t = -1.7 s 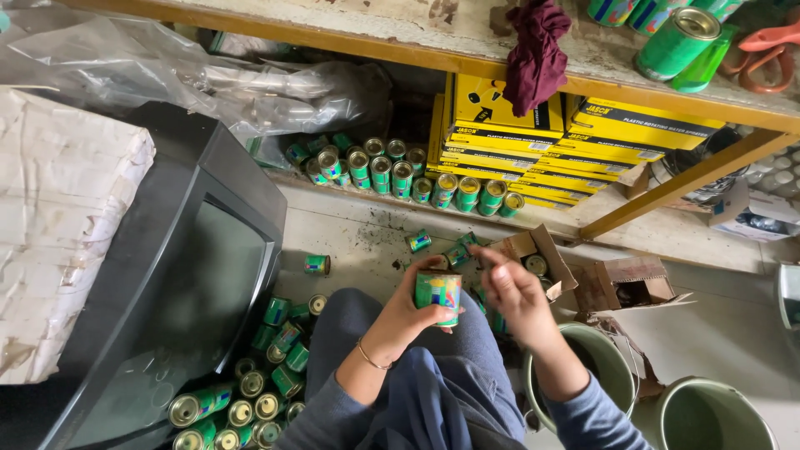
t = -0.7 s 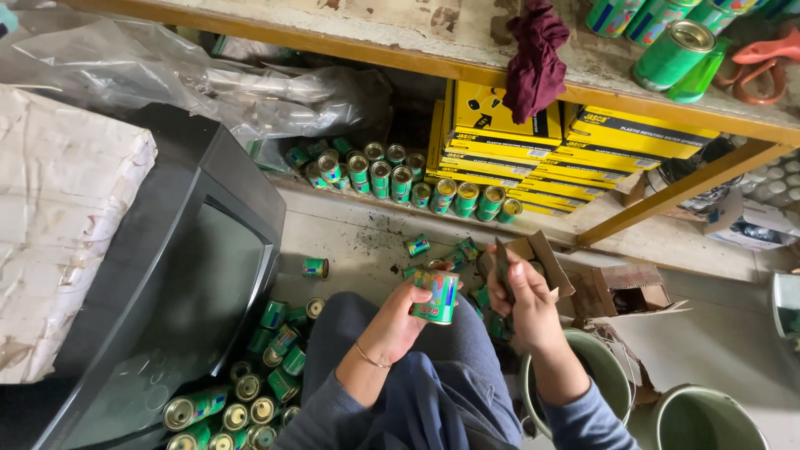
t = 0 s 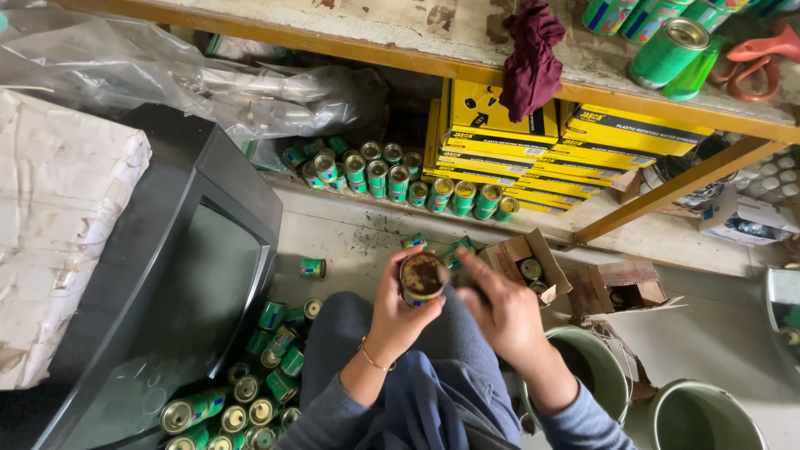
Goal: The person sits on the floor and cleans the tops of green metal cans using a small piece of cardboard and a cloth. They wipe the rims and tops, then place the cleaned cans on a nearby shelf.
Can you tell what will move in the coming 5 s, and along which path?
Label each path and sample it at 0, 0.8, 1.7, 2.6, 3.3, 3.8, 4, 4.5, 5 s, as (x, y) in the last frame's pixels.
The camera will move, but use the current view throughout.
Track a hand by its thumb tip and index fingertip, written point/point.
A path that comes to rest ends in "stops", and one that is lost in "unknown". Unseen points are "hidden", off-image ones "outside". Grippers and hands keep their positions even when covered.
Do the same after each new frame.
green metal can with rusty base: (421, 279) (427, 275) hidden (421, 253) (421, 267) (421, 278) (405, 255) (382, 236) (393, 242)
maroon cloth: (531, 60) (531, 60) (405, 248) (454, 234) (442, 255) (463, 236) (472, 238) (439, 264) (437, 236)
dark gray utility knife: (460, 278) (589, 42) (590, 51) stops
left hand: (442, 300)/(423, 254) (413, 251)/(438, 245) (424, 256)/(415, 240) (433, 263)/(418, 226) (409, 237)/(430, 217) (390, 256)/(421, 226) (365, 235)/(401, 213) (344, 219)/(369, 212) (382, 221)/(395, 222)
right hand: (457, 295)/(464, 250) (586, 67)/(599, 47) (438, 241)/(423, 222) (474, 246)/(462, 220) (437, 269)/(432, 246) (463, 232)/(466, 216) (487, 231)/(492, 210) (439, 281)/(430, 261) (439, 245)/(433, 229)

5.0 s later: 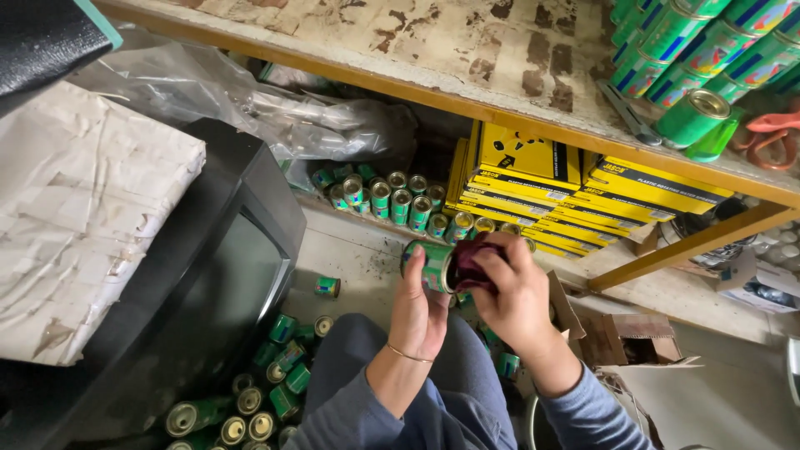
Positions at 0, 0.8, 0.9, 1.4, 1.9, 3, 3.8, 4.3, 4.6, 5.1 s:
green metal can with rusty base: (429, 266) (426, 256) (429, 258) (419, 263) (433, 249) (414, 243) (428, 260) (404, 254) (454, 242) (563, 158)
maroon cloth: (474, 265) (490, 275) (454, 280) (450, 276) (480, 279) (474, 288) (485, 309) (481, 292) (568, 109) (558, 93)
left hand: (422, 246)/(432, 248) (402, 235)/(420, 238) (415, 244)/(432, 247) (406, 246)/(425, 248) (411, 225)/(428, 225) (394, 231)/(407, 224) (406, 245)/(420, 237) (386, 247)/(396, 239) (430, 233)/(456, 230) (538, 145)/(574, 156)
right hand: (473, 274)/(471, 258) (478, 288)/(478, 256) (451, 300)/(449, 262) (463, 302)/(450, 280) (473, 280)/(463, 258) (478, 287)/(464, 269) (486, 314)/(462, 300) (485, 293)/(465, 273) (576, 113)/(602, 77) (698, 116)/(717, 81)

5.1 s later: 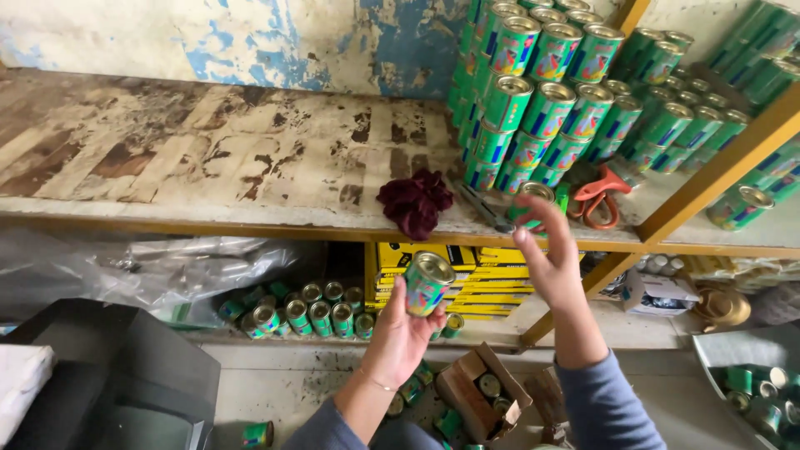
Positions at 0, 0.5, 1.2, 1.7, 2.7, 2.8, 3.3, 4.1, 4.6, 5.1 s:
green metal can with rusty base: (426, 283) (459, 193) (469, 104) (447, 108) (615, 156) (626, 158) (603, 166) (547, 181) stops
green metal can with rusty base: (531, 204) (531, 204) (531, 204) (531, 204) (531, 204) (531, 204) (531, 204) (531, 204) (518, 199) (422, 161)
maroon cloth: (416, 202) (416, 202) (416, 202) (416, 202) (416, 202) (416, 202) (416, 202) (416, 202) (422, 197) (396, 205)
left hand: (398, 280)/(438, 274) (424, 192)/(452, 207) (426, 193)/(409, 149) (426, 207)/(416, 161) (453, 187)/(445, 145) (457, 186)/(451, 145) (449, 190)/(445, 154) (453, 190)/(453, 161) (434, 206)/(428, 179) (392, 188)/(384, 170)
right hand: (515, 231)/(520, 198) (444, 228)/(473, 168) (467, 117)/(490, 80) (465, 91)/(450, 87) (630, 138)/(642, 146) (637, 150)/(655, 155) (625, 168)/(648, 161) (559, 191)/(597, 154) (510, 202)/(526, 187) (415, 159)/(424, 142)

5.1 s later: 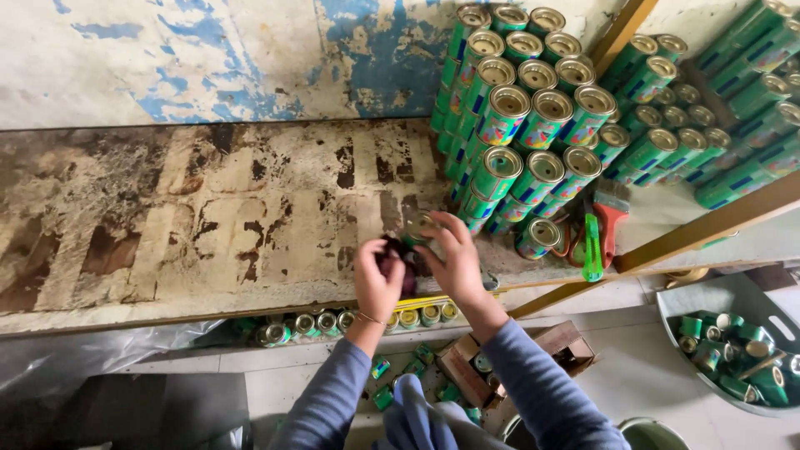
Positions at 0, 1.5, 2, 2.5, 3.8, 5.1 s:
green metal can with rusty base: (421, 238) (402, 234) (403, 232) (519, 250) (506, 296) (487, 290)
maroon cloth: (396, 262) (498, 301) (474, 296) (450, 292) (443, 287) (362, 268)
dark gray utility knife: hidden (494, 258) (476, 245) (456, 231) stops
left hand: (392, 257)/(383, 242) (493, 304)/(501, 288) (461, 319)/(466, 308) (433, 302)/(441, 293) (442, 266)/(439, 253) (442, 311)/(434, 249)
right hand: (415, 246)/(423, 232) (496, 278)/(491, 256) (403, 252)/(406, 208) (535, 257)/(526, 222) (533, 281)/(489, 268) (513, 266)/(466, 270)

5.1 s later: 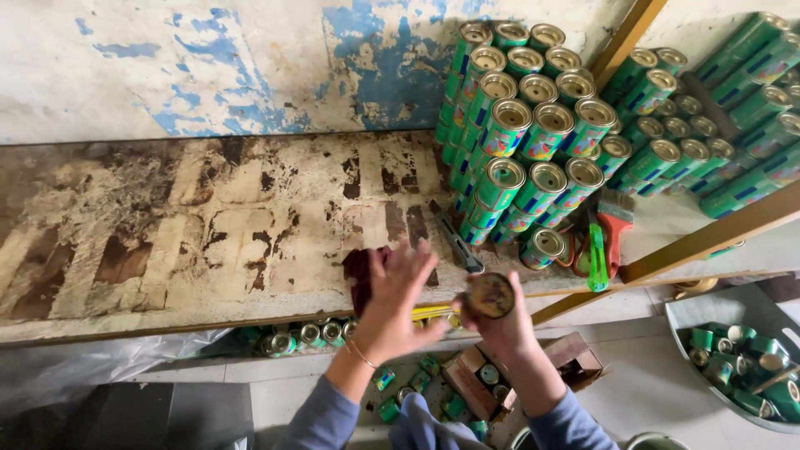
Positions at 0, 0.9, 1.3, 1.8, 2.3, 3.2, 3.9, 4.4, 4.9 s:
green metal can with rusty base: (489, 297) (371, 307) (376, 310) (379, 314) (382, 315) (382, 325) (387, 329) (377, 330) (379, 335)
dark gray utility knife: (458, 240) (397, 317) (406, 333) (411, 335) (412, 331) (406, 343) (416, 331) (414, 344) (412, 329)
left hand: (444, 318)/(436, 256) (391, 318)/(363, 285) (386, 320)/(363, 290) (403, 321)/(368, 291) (400, 327)/(372, 294) (393, 330)/(377, 302) (404, 338)/(376, 306) (365, 331)/(376, 306) (370, 328)/(374, 311)
right hand: (515, 273)/(469, 277) (430, 326)/(403, 308) (430, 350)/(411, 326) (433, 348)/(418, 323) (435, 346)/(419, 320) (433, 355)/(415, 332) (435, 344)/(421, 317) (433, 354)/(416, 329) (438, 348)/(422, 321)

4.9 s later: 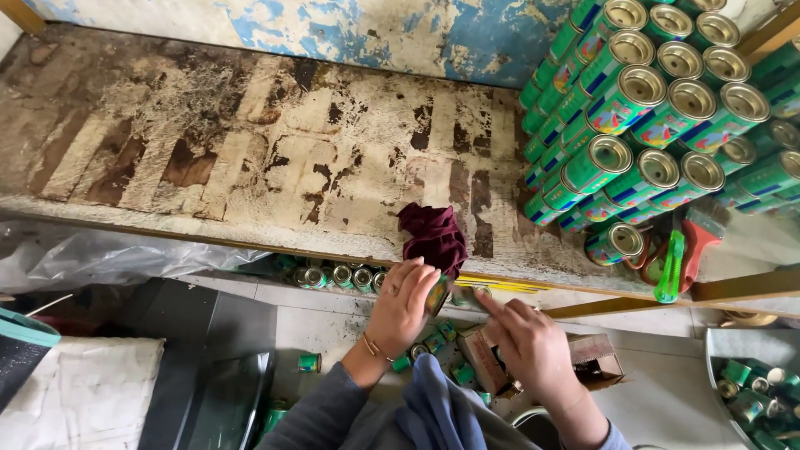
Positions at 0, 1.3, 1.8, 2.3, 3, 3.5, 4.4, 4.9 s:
green metal can with rusty base: (432, 295) (425, 262) (427, 259) (427, 270) (425, 271) (422, 268) (423, 275) (422, 285)
dark gray utility knife: (472, 297) (461, 268) (482, 262) (460, 268) (462, 277) (476, 281) (464, 272) (510, 276)
left hand: (425, 286)/(435, 271) (423, 278)/(428, 257) (431, 277)/(430, 258) (432, 291)/(434, 268) (435, 289)/(431, 265) (435, 286)/(423, 242) (431, 295)/(427, 248) (432, 306)/(412, 270)
right hand: (492, 322)/(480, 291) (480, 287)/(464, 262) (491, 272)/(477, 247) (476, 288)/(462, 263) (476, 298)/(464, 270) (496, 293)/(476, 274) (478, 286)/(463, 265) (519, 279)/(499, 259)

